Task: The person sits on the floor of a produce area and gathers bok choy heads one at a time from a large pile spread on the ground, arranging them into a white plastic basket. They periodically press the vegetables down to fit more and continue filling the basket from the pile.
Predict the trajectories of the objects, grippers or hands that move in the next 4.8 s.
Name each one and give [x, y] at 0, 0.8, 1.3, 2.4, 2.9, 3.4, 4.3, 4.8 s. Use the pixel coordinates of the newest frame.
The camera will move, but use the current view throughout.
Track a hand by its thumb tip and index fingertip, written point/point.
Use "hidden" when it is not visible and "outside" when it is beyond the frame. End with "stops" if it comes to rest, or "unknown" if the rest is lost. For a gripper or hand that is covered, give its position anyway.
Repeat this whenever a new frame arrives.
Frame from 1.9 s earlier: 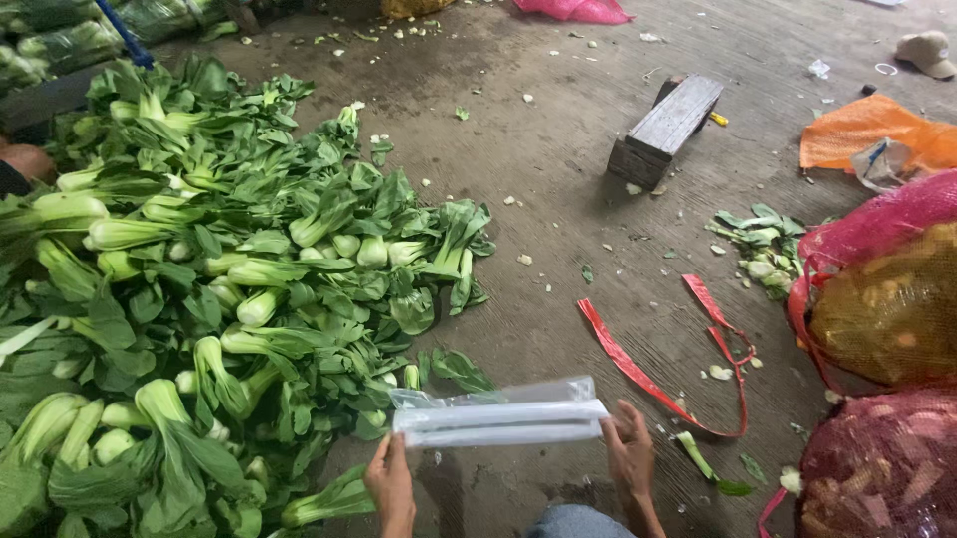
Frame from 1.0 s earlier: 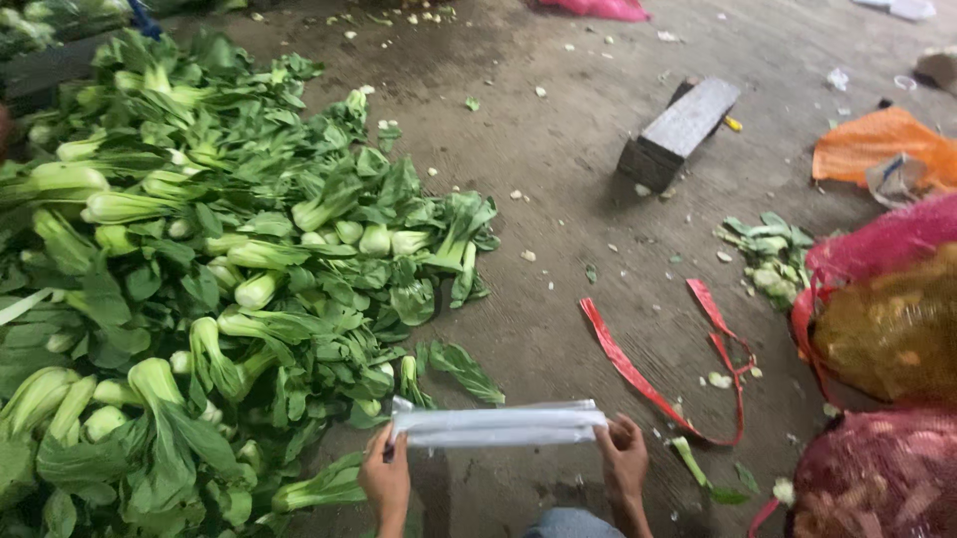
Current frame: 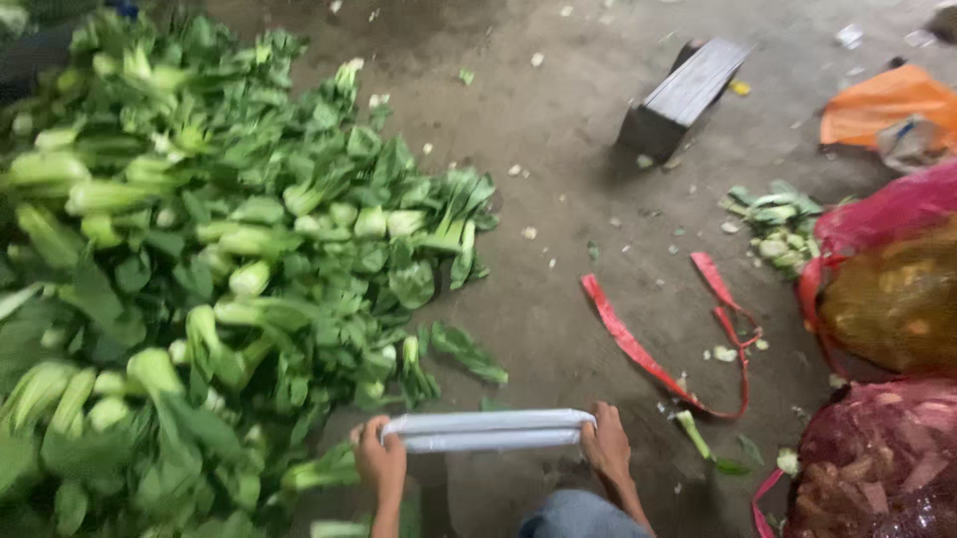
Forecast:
clear plastic bag with rolled white rim: [487, 430] [490, 461] [483, 474] [481, 424] [489, 425] [497, 418] [486, 401] [498, 447]
left hand: [387, 431]/[383, 416] [480, 414]/[478, 407] [448, 428]/[445, 422] [488, 507]/[496, 499] [488, 496]/[486, 504] outside outside outside
right hand: [584, 417]/[591, 404] [470, 420]/[469, 397] [486, 429]/[486, 403] [520, 499]/[515, 481] [533, 485]/[543, 501] [525, 440]/[534, 446] [548, 443]/[544, 413] [584, 383]/[580, 369]

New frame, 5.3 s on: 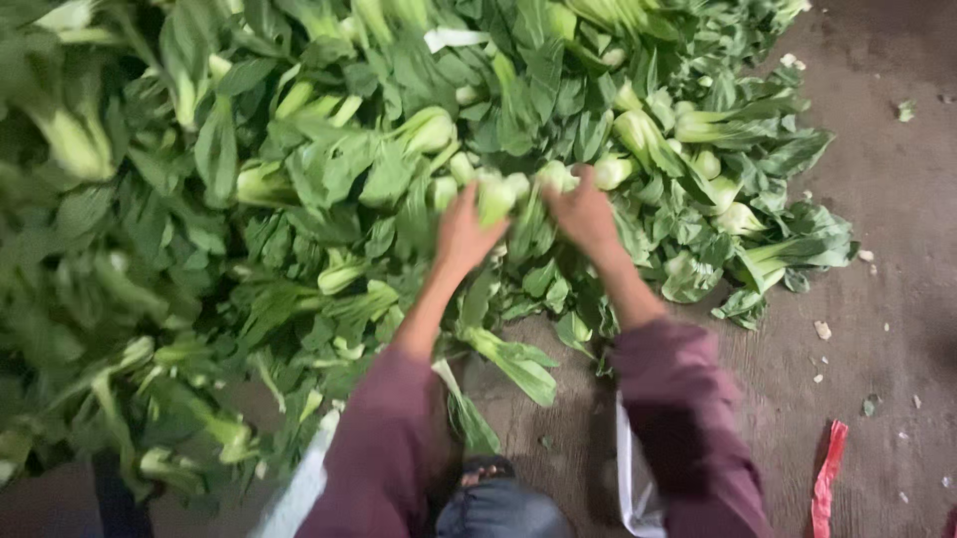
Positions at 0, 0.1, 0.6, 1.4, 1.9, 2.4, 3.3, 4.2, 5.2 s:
bunch of bok choy: [493, 206] [469, 259] [483, 381] [505, 375] [498, 393] [506, 401] [496, 417] [684, 480] [646, 461]
left hand: [509, 221]/[475, 175] [479, 278]/[469, 249] [494, 378]/[491, 346] [484, 376]/[485, 313] [471, 386]/[497, 350] [453, 397]/[475, 377] [440, 367]/[467, 360] [627, 420]/[627, 414] [582, 418]/[567, 395]
right hand: [546, 186]/[573, 171] [536, 198]/[575, 172] [575, 206]/[590, 156] [521, 364]/[519, 316] [529, 271]/[509, 221] [521, 364]/[517, 357] [524, 387]/[520, 384] [695, 452]/[694, 424] [643, 427]/[643, 403]

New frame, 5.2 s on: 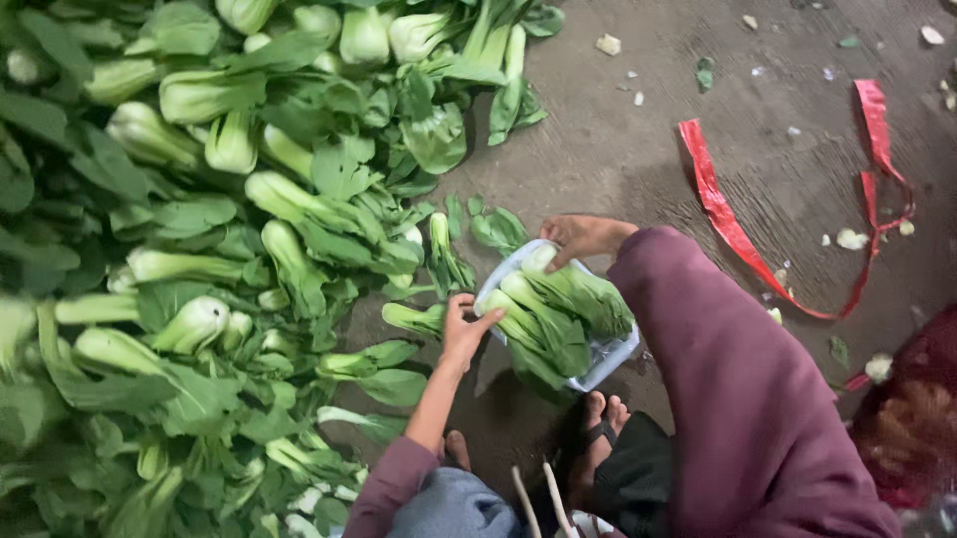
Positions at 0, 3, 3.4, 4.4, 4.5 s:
clear plastic bag with rolled white rim: [565, 321] [530, 344] stops
bunch of bok choy: [556, 314] [530, 340] stops
left hand: [503, 309]/[482, 298] outside [103, 296]/[113, 291] [347, 327]/[333, 347] [345, 331]/[331, 348]
right hand: [550, 273]/[542, 247] [329, 400]/[321, 380] [366, 386]/[365, 373] [903, 306]/outside [925, 291]/outside

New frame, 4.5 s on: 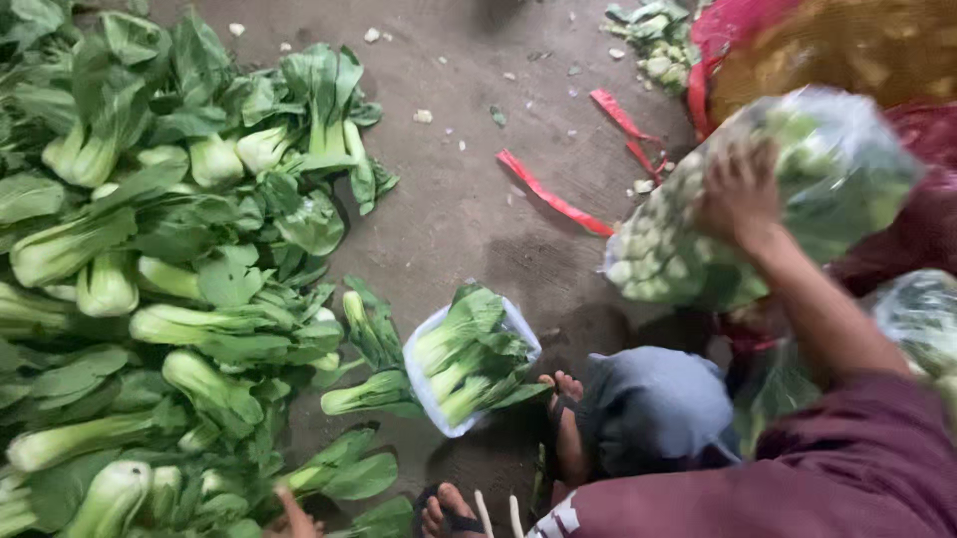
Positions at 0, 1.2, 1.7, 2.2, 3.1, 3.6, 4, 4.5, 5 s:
large full bag of bok choy: [755, 202] [608, 155] stops
bunch of thick bok choy: hidden [245, 299] [279, 300] [247, 371] [366, 363] [329, 418] [335, 434] [332, 438] [353, 402]
small bok choy head: [368, 396] [382, 472] [388, 476] [356, 512] [350, 482] hidden hidden hidden hidden
left hand: [285, 464]/[276, 494] [347, 484]/[342, 442] [356, 495]/[350, 450] [351, 497]/[307, 486] [263, 438]/[179, 439] [336, 445]/[264, 447] [363, 444]/[278, 435] [294, 469]/[238, 481] outside
right hand: [698, 196]/[710, 155] [316, 398]/[329, 396] [235, 321]/[232, 269] [232, 387]/[222, 332] [360, 345]/[322, 322] [348, 427]/[304, 361] [343, 414]/[302, 386] [338, 361]/[324, 359] [322, 396]/[281, 371]

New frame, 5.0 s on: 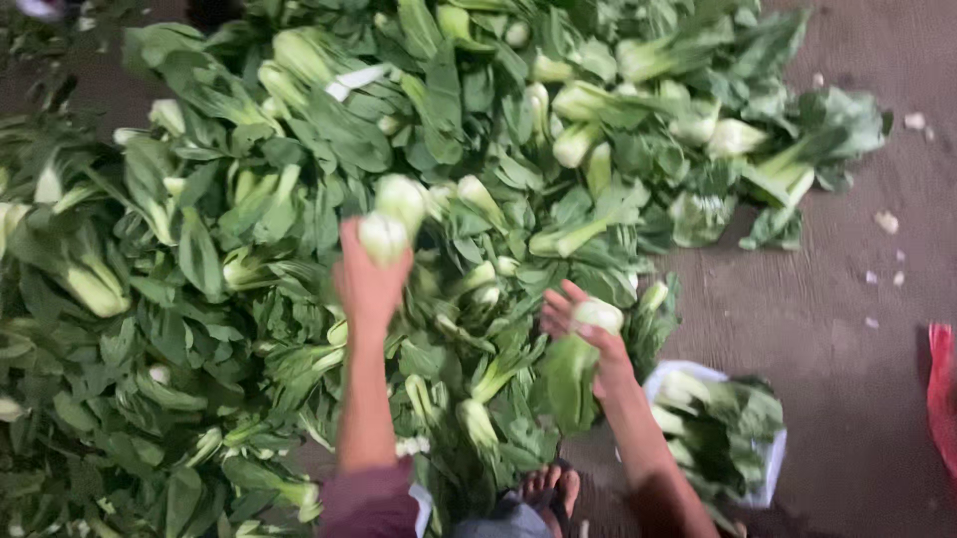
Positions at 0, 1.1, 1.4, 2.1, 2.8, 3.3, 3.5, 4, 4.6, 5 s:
clear plastic bag with rolled white rim: [712, 433] [712, 433] [712, 433] [639, 418] [643, 420] [655, 440] [659, 444] [667, 444] [674, 448] [697, 441]
bunch of thick bok choy: [580, 351] [543, 372] [510, 359] [725, 464] [700, 444] [706, 475] [728, 467] [699, 455] [711, 437] [711, 437]
left hand: [414, 252]/[372, 224] [564, 421]/[521, 314] [524, 390]/[499, 301] [674, 480]/[721, 420] [652, 461]/[691, 402] [662, 511]/[711, 456] [696, 505]/[717, 453] [705, 470]/[720, 432] [641, 393]/[642, 380] [612, 372]/[613, 348]
right hand: [580, 326]/[564, 282] [566, 422]/[565, 317] [543, 402]/[529, 288] [709, 488]/[704, 496] [703, 482]/[701, 474] [719, 462]/[718, 458] [717, 459]/[706, 446] [743, 445]/[735, 440] [729, 439]/[737, 440] [665, 481]/[680, 478]

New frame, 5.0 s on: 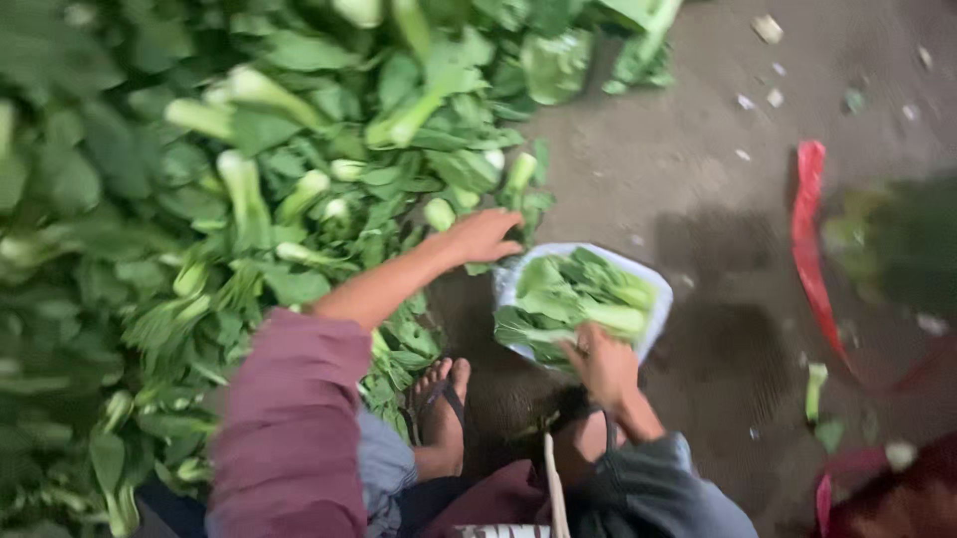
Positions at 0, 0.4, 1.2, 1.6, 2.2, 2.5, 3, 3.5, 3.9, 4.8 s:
bunch of small bok choy: [444, 220] [461, 232] [371, 335] [382, 378] [330, 388] [357, 292] [382, 303] [542, 320] [546, 328] [527, 341]
left hand: [514, 253]/[514, 229] [464, 210]/[430, 212] [409, 325]/[390, 327] [384, 349]/[372, 343] [353, 386]/[379, 331] [383, 332]/[383, 273] [381, 335]/[406, 285] [514, 312]/[523, 298] [538, 328]/[537, 325] [495, 345]/[495, 358]
right hand: [567, 345]/[582, 338] [764, 199]/[798, 173] [558, 154]/[574, 136] [542, 163]/[544, 147] [420, 281]/[397, 258] [402, 320]/[429, 245] [403, 354]/[433, 280] [552, 367]/[584, 290] [567, 352]/[567, 309] [527, 362]/[529, 328]

